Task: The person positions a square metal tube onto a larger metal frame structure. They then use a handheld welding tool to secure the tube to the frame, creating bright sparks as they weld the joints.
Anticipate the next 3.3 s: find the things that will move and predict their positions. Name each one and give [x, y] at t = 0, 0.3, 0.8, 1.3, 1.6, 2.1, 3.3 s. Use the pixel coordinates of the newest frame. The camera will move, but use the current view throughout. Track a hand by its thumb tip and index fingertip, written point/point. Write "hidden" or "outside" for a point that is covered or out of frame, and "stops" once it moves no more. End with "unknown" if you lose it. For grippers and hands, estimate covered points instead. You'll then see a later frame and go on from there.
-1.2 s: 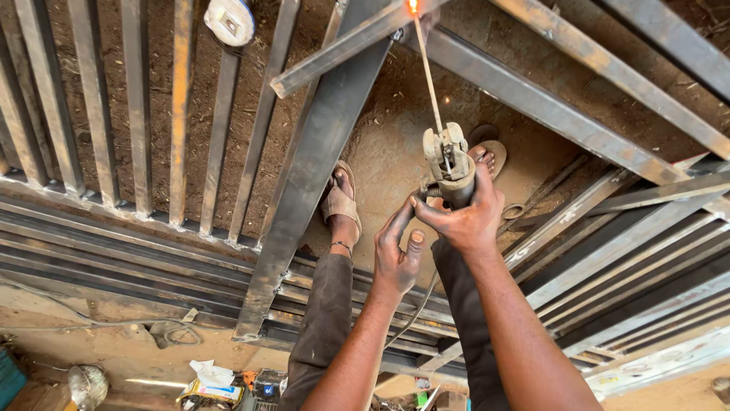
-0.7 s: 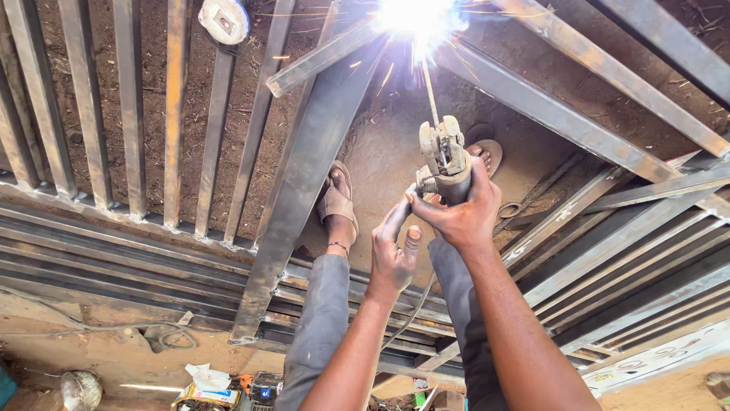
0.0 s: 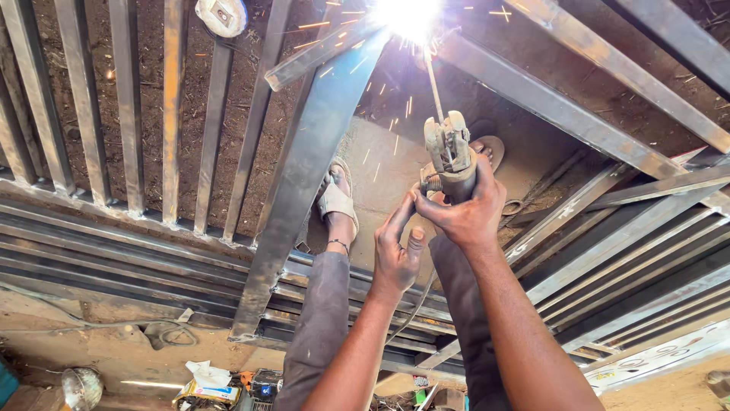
welding electrode holder with rod: [452, 160] [457, 160] [460, 164] [465, 162] [466, 165] [465, 164] [592, 226]
square metal tube: [338, 43] [338, 43] [338, 43] [347, 37] [356, 42] [355, 42] [573, 174]
left hand: [424, 229]/[411, 190] [421, 228]/[410, 188] [418, 223]/[412, 183] [288, 77]/[273, 52] [307, 93]/[281, 64] [309, 90]/[281, 65] [451, 313]/[427, 279]
right hand: [416, 188]/[452, 151] [418, 189]/[458, 156] [419, 189]/[460, 157] [420, 189]/[462, 168] [421, 189]/[462, 165] [421, 192]/[461, 161] [530, 219]/[601, 232]

